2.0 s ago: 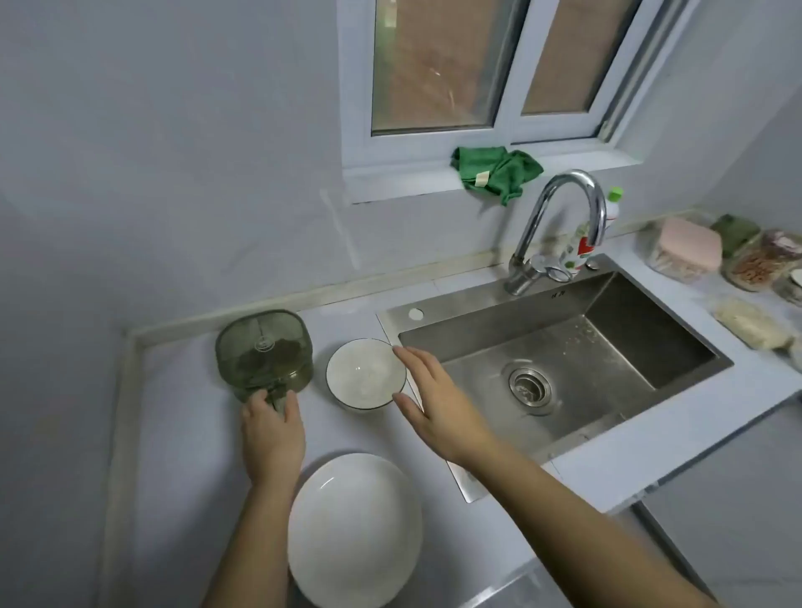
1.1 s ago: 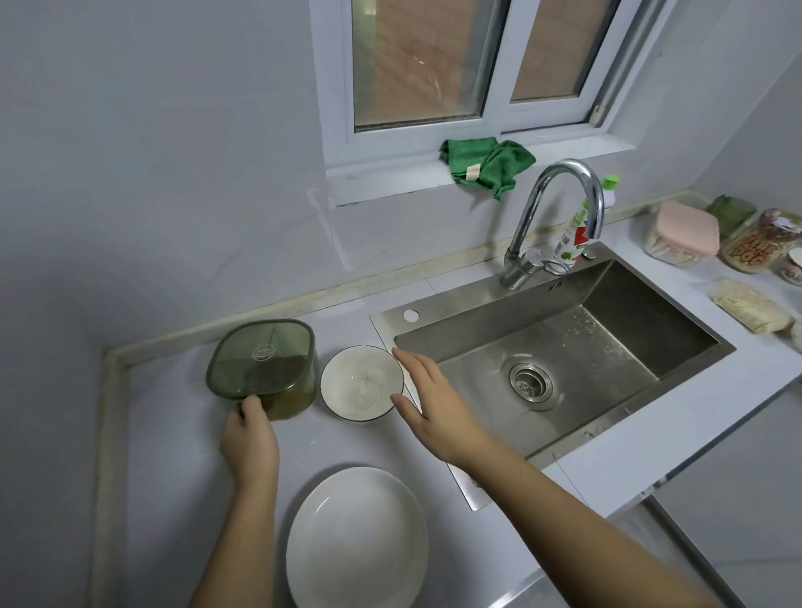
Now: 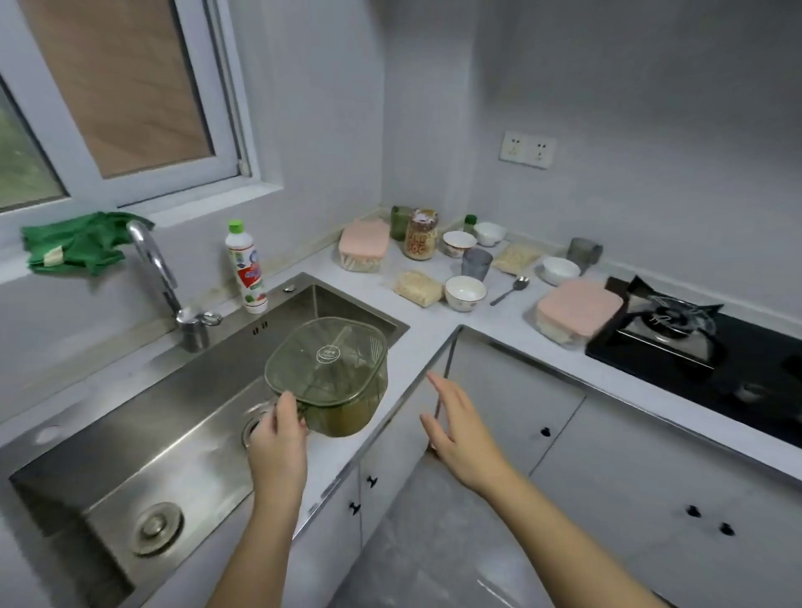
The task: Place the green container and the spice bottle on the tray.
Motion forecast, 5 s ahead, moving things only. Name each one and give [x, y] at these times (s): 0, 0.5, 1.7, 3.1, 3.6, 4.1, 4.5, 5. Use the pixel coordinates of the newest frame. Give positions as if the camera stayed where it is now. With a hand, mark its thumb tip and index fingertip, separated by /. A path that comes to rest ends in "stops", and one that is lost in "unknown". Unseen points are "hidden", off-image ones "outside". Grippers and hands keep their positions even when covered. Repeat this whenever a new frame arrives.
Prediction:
green lidded container: [330, 372] [414, 257] [459, 169] [476, 205] [550, 246] outside outside outside
spice bottle with green cap: [469, 224] [469, 224] [469, 224] [543, 219] [628, 269] outside outside outside
left hand: [289, 395]/[301, 425] [386, 270]/[391, 290] [442, 177]/[443, 195] [448, 212]/[450, 230] [510, 251]/[515, 266] [752, 363]/[761, 390] outside outside
right hand: [421, 411]/[426, 370] [469, 297]/[476, 273] [481, 217]/[485, 211] [541, 215]/[550, 201] [622, 267]/[639, 247] outside outside outside

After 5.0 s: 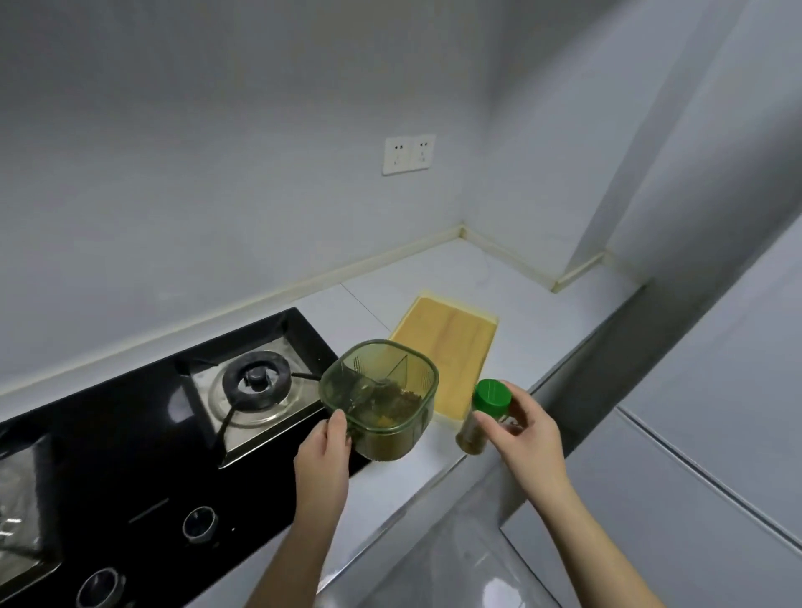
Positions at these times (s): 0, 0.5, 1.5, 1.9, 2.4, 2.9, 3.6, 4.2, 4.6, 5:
green lidded container: [381, 397] [399, 365] [398, 362] [393, 365] [354, 278] stops
spice bottle with green cap: [484, 415] [488, 335] [503, 299] [506, 300] [513, 299] [510, 299] [483, 284] [455, 267] stops
wooden tray: [441, 355] [441, 355] [441, 355] [441, 355] [441, 355] [438, 350] [410, 317] [389, 296] stops
left hand: [338, 414]/[350, 448] [387, 366]/[396, 388] [397, 368]/[412, 377] [400, 357]/[388, 369] [417, 347]/[385, 349] [467, 395]/[445, 399] [396, 360]/[391, 364] [365, 339]/[365, 342] [359, 331]/[363, 330] [326, 293]/[312, 277]
right hand: [475, 420]/[485, 388] [480, 339]/[485, 321] [496, 306]/[496, 292] [496, 310]/[499, 301] [503, 307]/[505, 300] [500, 309]/[502, 302] [474, 295]/[477, 290] [448, 280]/[451, 274] stops

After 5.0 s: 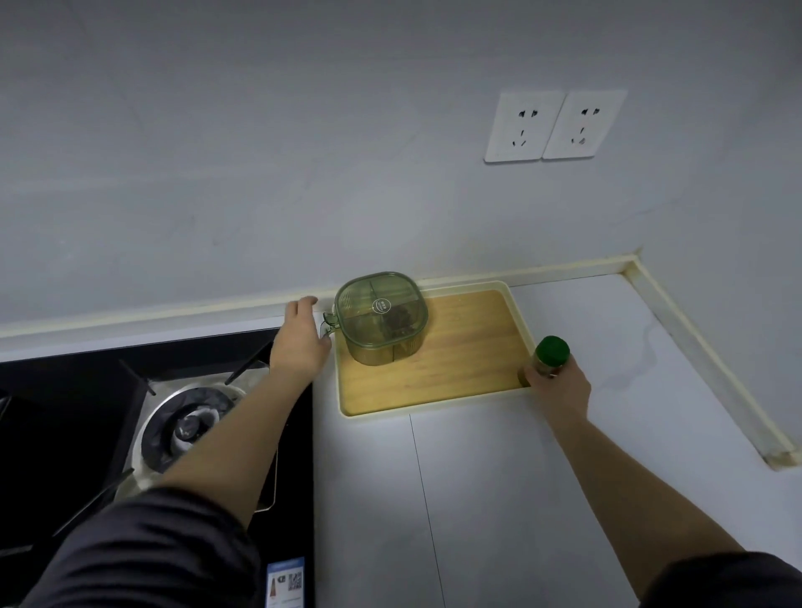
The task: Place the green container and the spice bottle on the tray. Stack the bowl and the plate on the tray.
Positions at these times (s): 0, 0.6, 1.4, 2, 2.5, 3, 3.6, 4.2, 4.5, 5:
left hand: [324, 336]/[315, 304] [317, 324]/[319, 295] [334, 365]/[339, 371] [325, 319]/[331, 309] [333, 333]/[321, 295] [340, 475]/[330, 420] outside unknown
right hand: [527, 369]/[544, 361] [526, 369]/[542, 362] [533, 366]/[552, 359] [535, 363]/[553, 359] [535, 373]/[552, 370] [522, 455]/[541, 424] outside unknown

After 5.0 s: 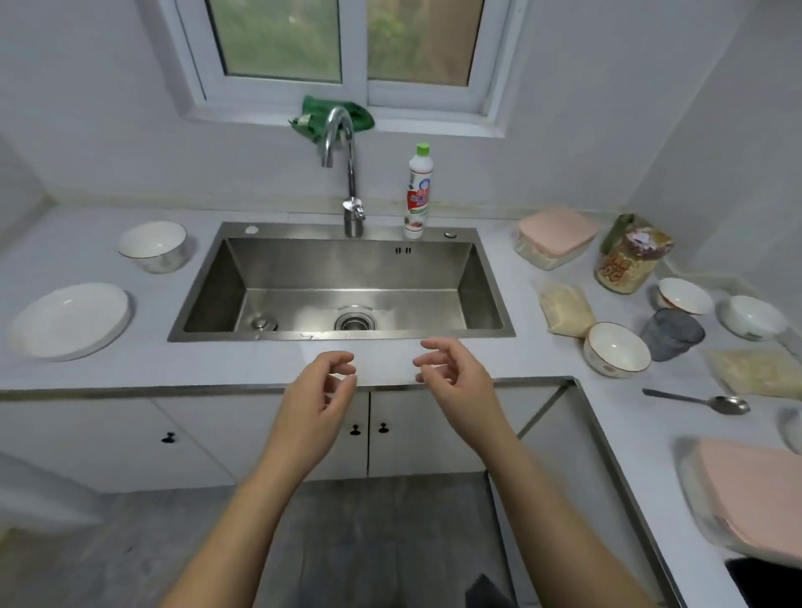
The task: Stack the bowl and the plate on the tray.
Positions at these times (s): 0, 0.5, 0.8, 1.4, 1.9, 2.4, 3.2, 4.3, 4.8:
white bowl with dark rim: [155, 246] [155, 246] [155, 246] [155, 246] [146, 245] [86, 296] [77, 316] [86, 316] [147, 308]
white plate: [70, 321] [70, 321] [70, 321] [70, 321] [70, 321] [70, 321] [70, 321] [66, 330] [122, 329]
left hand: [349, 376]/[355, 358] [145, 299]/[154, 288] [126, 259]/[133, 251] [115, 236]/[108, 226] [96, 240]/[115, 234] [33, 286]/[41, 284] [21, 309]/[38, 308] [51, 277]/[56, 294] [88, 264]/[124, 285]
right hand: [425, 367]/[419, 345] [227, 305]/[219, 286] [183, 276]/[171, 257] [174, 244]/[194, 242] [143, 252]/[154, 240] [75, 306]/[93, 294] [64, 321]/[87, 310] [83, 294]/[109, 298] [149, 294]/[167, 302]

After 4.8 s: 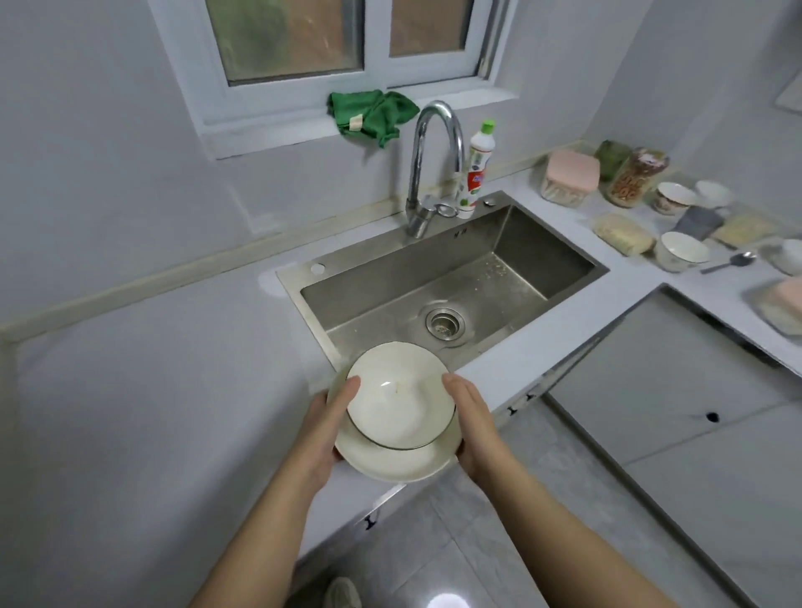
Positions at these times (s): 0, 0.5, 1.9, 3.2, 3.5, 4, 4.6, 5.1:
white bowl with dark rim: [400, 395] [746, 462] outside outside outside outside outside outside
white plate: [397, 430] [714, 501] outside outside outside outside outside outside
left hand: [361, 378]/[354, 385] [707, 433]/[662, 424] outside outside outside outside outside outside
right hand: [440, 376]/[435, 376] outside outside outside outside outside outside outside

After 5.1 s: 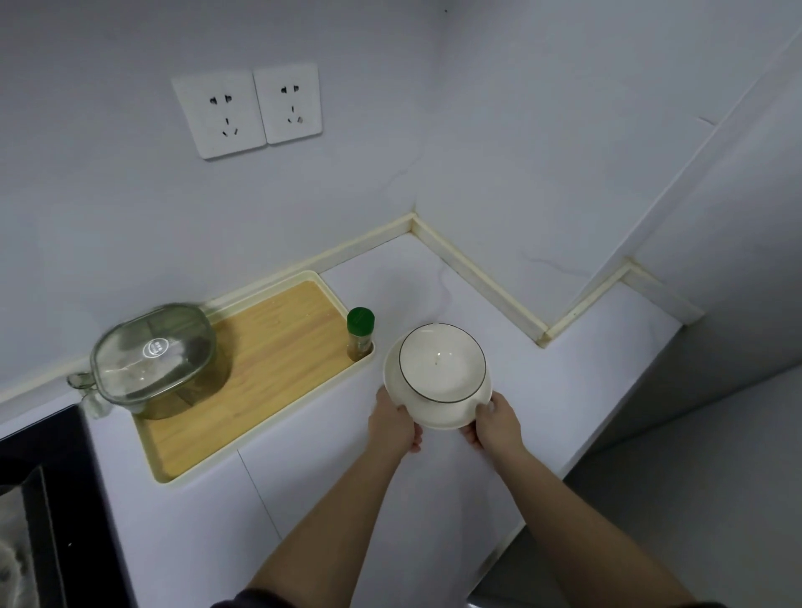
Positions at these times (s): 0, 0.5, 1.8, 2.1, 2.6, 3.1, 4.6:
wooden tray: [246, 374] [246, 374] [246, 374] [246, 374] [246, 374] [249, 368] [291, 344]
white bowl with dark rim: [442, 364] [434, 287] [410, 246] stops
white plate: [437, 385] [430, 307] [408, 263] stops
left hand: [403, 403]/[401, 389] [405, 326]/[406, 318] [396, 303]/[399, 306] [387, 363]/[397, 358] [187, 479]/[201, 485] [145, 467]/[164, 475] [166, 488]/[155, 479]
right hand: [477, 410]/[468, 416] [472, 328]/[464, 333] [450, 292]/[438, 292] [425, 323]/[415, 325] [363, 364]/[371, 346] [360, 360]/[369, 340] [314, 402]/[321, 387]

